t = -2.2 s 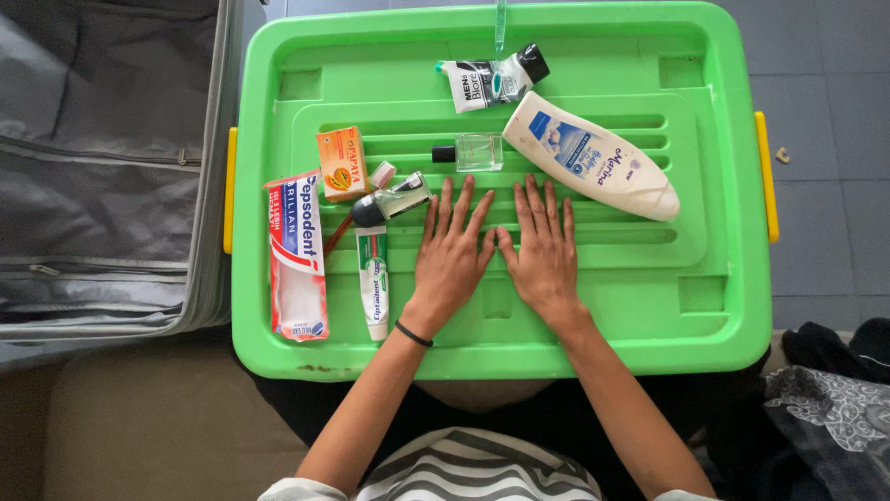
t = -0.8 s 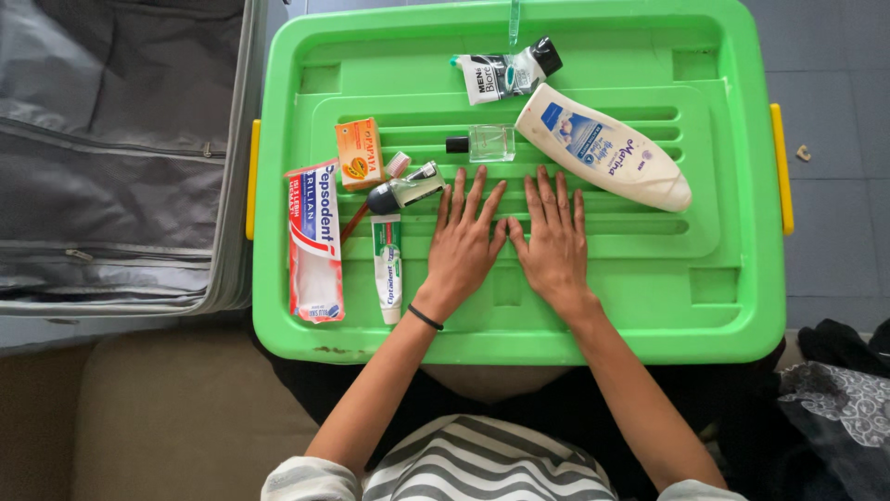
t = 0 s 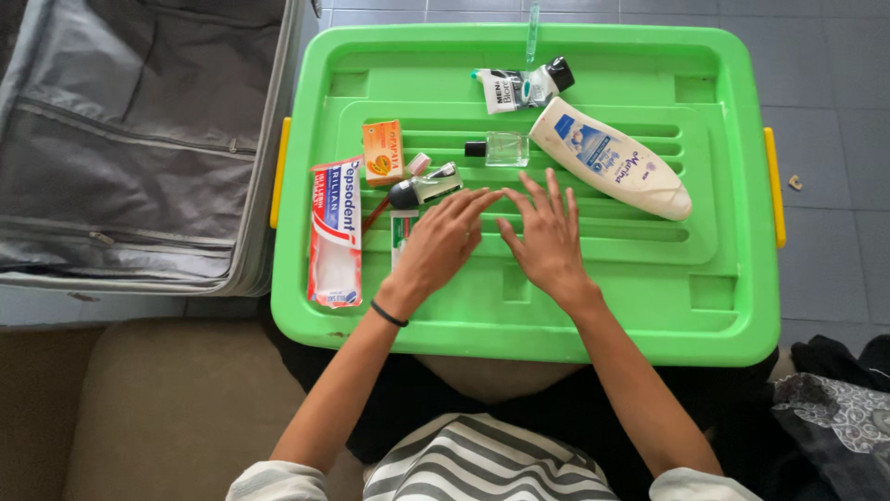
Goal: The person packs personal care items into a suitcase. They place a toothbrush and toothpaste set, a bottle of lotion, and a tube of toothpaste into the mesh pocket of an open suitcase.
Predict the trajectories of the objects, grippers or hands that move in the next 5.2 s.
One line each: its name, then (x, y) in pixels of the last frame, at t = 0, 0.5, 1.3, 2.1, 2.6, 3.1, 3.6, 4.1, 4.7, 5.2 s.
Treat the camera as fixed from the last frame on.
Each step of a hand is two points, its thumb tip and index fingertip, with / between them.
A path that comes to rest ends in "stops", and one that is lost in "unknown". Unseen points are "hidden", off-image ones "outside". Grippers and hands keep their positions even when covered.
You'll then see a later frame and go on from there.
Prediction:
roll-on deodorant with dark cap: (424, 186) (414, 193) (548, 102) (612, 64) (601, 49) stops
red toothbrush: (385, 203) (385, 203) (385, 203) (377, 186) (406, 175) (469, 196) (483, 189) (453, 146) stops
Pepsodent toothbrush package: (337, 232) (337, 232) (337, 232) (337, 232) (337, 232) (336, 230) (346, 203) (456, 152) (490, 169) (494, 165)
left hand: (480, 229)/(497, 188) (396, 206)/(389, 177) (493, 135)/(501, 102) (379, 192)/(371, 181) (409, 186)/(403, 178) (361, 207)/(312, 161) (352, 186)/(265, 133) (405, 138)/(369, 116) (432, 167)/(414, 116) (438, 160)/(403, 102)
right hand: (500, 220)/(507, 188) (429, 214)/(412, 173) (542, 127)/(549, 88) (596, 82)/(625, 58) (477, 173)/(477, 131) (504, 207)/(506, 196) (524, 207)/(524, 196) (503, 209)/(510, 184) (562, 169)/(553, 172) (573, 170)/(579, 163)

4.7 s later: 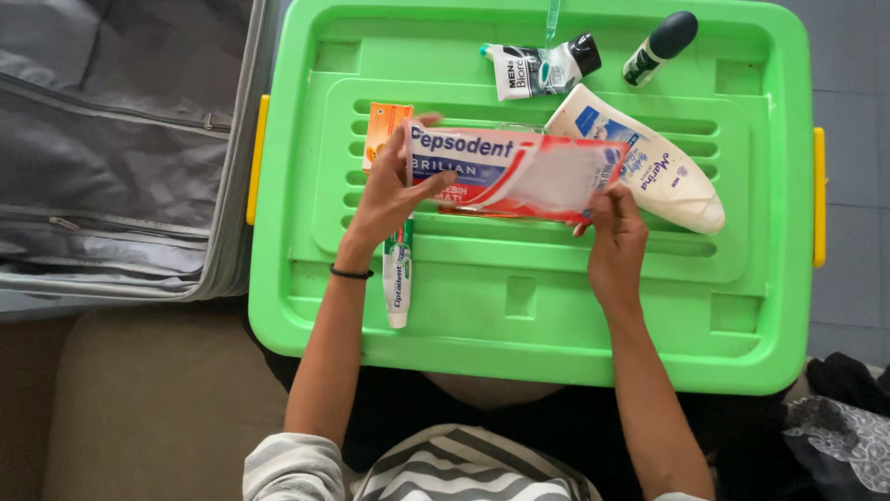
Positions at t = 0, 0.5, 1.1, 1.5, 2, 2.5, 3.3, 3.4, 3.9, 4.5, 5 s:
red toothbrush: (512, 217) (512, 217) (512, 217) (516, 202) (681, 131) (654, 139) (627, 134) (624, 136) (604, 138) (601, 138) (597, 134)
Pepsodent toothbrush package: (512, 173) (517, 167) (504, 171) (489, 149) (482, 139) (500, 160) (512, 166) (515, 173) (537, 180) (535, 179) (524, 176)
left hand: (450, 179)/(430, 117) (458, 173)/(418, 101) (464, 185)/(418, 106) (446, 168)/(389, 95) (433, 150)/(384, 91) (448, 159)/(404, 97) (435, 145)/(426, 112) (439, 150)/(430, 118) (459, 166)/(459, 136) (457, 163)/(460, 138) (443, 151)/(452, 133)
right hand: (603, 191)/(591, 192) (616, 192)/(622, 183) (592, 196)/(600, 181) (566, 219)/(576, 197) (776, 152)/(765, 142) (750, 151)/(740, 145) (677, 158)/(686, 138) (672, 160)/(683, 137) (657, 159)/(666, 140) (664, 161)/(659, 143) (651, 165)/(650, 148)

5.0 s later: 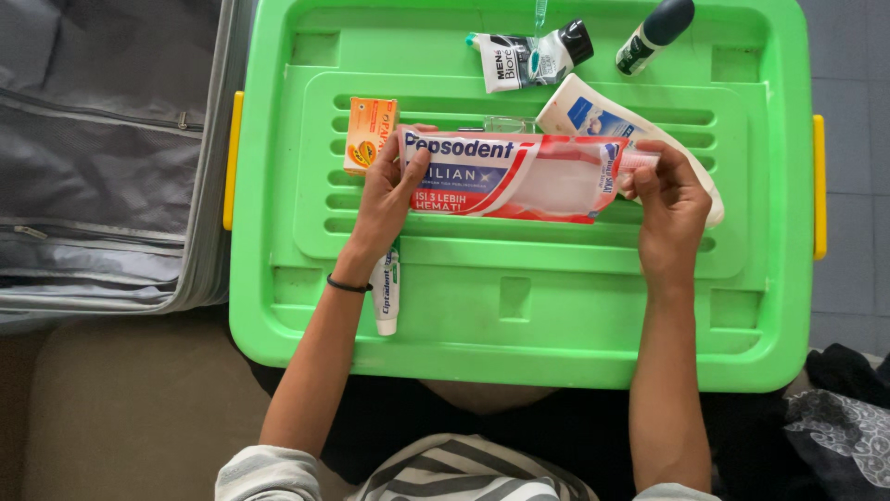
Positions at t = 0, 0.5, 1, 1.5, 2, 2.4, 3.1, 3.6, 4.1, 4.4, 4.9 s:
red toothbrush: (577, 156) (576, 156) (573, 156) (571, 156) (573, 156) (575, 155) (570, 158) (569, 161) stops
right hand: (640, 165)/(638, 146) (639, 166)/(641, 147) (633, 167)/(637, 147) (631, 166)/(636, 144) (635, 162)/(650, 144) (639, 163)/(654, 142) (636, 166)/(645, 149) (634, 171)/(638, 154) (626, 168)/(632, 155) (620, 174)/(628, 157) (624, 179)/(632, 158)

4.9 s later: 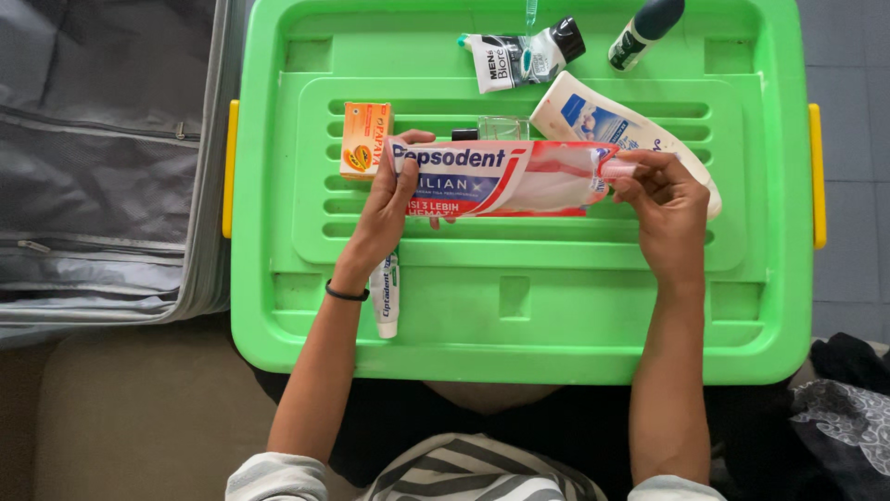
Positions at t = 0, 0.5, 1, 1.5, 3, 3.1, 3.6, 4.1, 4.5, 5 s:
red toothbrush: (556, 166) (568, 168) (565, 168) (573, 163) (560, 173) (564, 171) (585, 154) (595, 155) (599, 155) (588, 179)
Pepsodent toothbrush package: (501, 177) (507, 179) (506, 179) (503, 182) (490, 169) (477, 165) (463, 166) (456, 162) (463, 162) (465, 202)
left hand: (409, 161)/(428, 143) (417, 173)/(432, 153) (424, 179)/(441, 155) (415, 167)/(431, 142) (389, 153)/(417, 135) (378, 148)/(405, 129) (361, 144)/(382, 122) (368, 142)/(383, 123) (383, 150)/(346, 110) (454, 206)/(442, 165)
right hand: (615, 178)/(622, 157) (628, 175)/(631, 156) (622, 174)/(625, 155) (636, 161)/(639, 142) (609, 171)/(621, 146) (616, 168)/(629, 143) (648, 154)/(653, 134) (660, 153)/(669, 133) (669, 151)/(676, 133) (647, 168)/(659, 148)

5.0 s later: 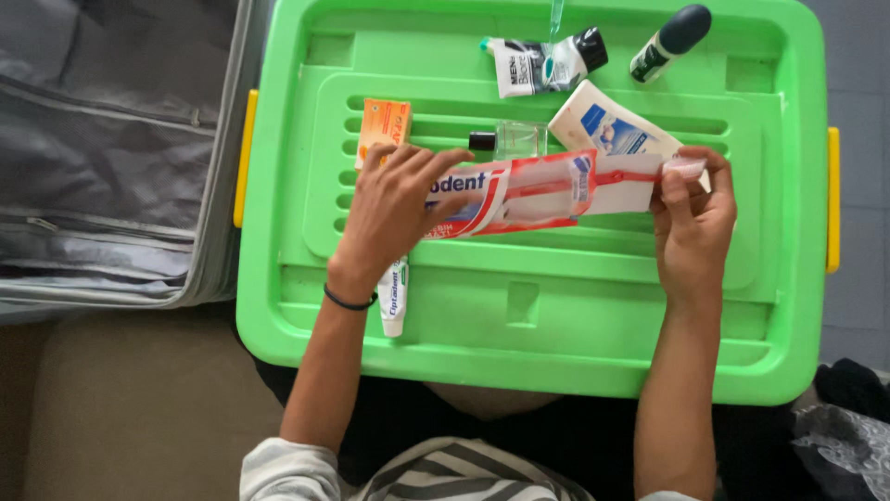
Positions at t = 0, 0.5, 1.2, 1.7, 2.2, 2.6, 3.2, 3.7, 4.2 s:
red toothbrush: (609, 178) (602, 172) (636, 163) (636, 165) (627, 170) (621, 170) (614, 171) (586, 178) (582, 166)
left hand: (474, 199)/(464, 157) (485, 183)/(491, 151) (479, 179)/(484, 151) (473, 183)/(478, 154) (470, 184)/(470, 159) (470, 182)/(473, 160) (471, 186)/(477, 162) (469, 184)/(474, 161) (460, 179)/(465, 154)
right hand: (671, 170)/(684, 150) (664, 168)/(678, 149) (706, 166)/(724, 148) (704, 164)/(719, 147) (702, 167)/(716, 146) (695, 167)/(712, 145) (675, 170)/(697, 134) (653, 172)/(688, 140) (649, 176)/(684, 164)

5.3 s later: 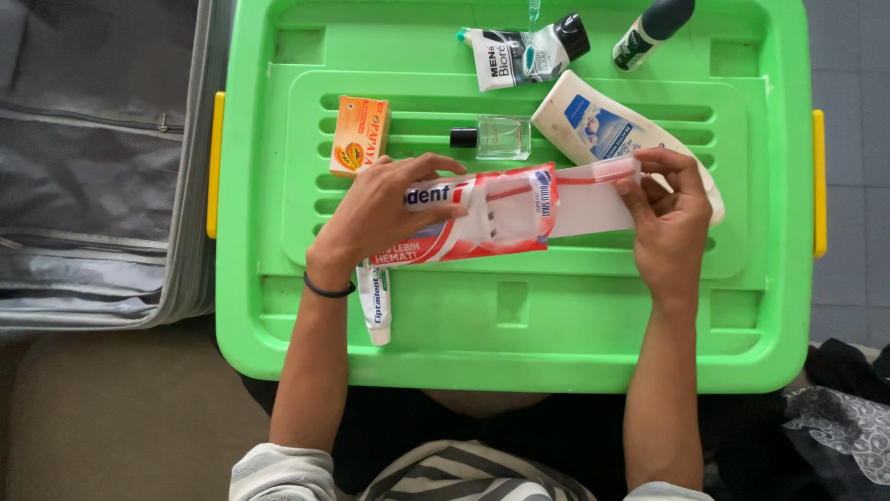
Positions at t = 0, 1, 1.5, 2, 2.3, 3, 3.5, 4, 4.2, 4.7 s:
red toothbrush: (552, 182) (540, 180) (532, 182) (529, 168) (522, 155) (498, 165) (504, 152) (499, 142) (502, 135) (511, 138)
Pepsodent toothbrush package: (456, 216) (445, 212) (439, 211) (434, 198) (424, 193) (406, 191) (415, 181) (412, 171) (415, 171) (422, 174)
translucent green toothbrush: (534, 14) (534, 14) (534, 14) (534, 14) (534, 14) (598, 62) (665, 124) (651, 144) (649, 128) (627, 130)
left hand: (461, 213)/(457, 172) (481, 254)/(488, 154) (468, 245)/(495, 152) (468, 242)/(491, 144) (469, 231)/(483, 138) (447, 231)/(469, 137) (455, 217)/(464, 127) (457, 206)/(454, 120) (458, 208)/(456, 120) (464, 214)/(468, 125)
right hand: (617, 179)/(640, 154) (608, 179)/(621, 156) (606, 169)/(623, 151) (516, 87)/(534, 42) (518, 93)/(526, 62) (659, 91)/(670, 72) (756, 127)/(781, 106) (742, 129)/(765, 110) (739, 123)/(762, 109) (712, 121)/(731, 107)

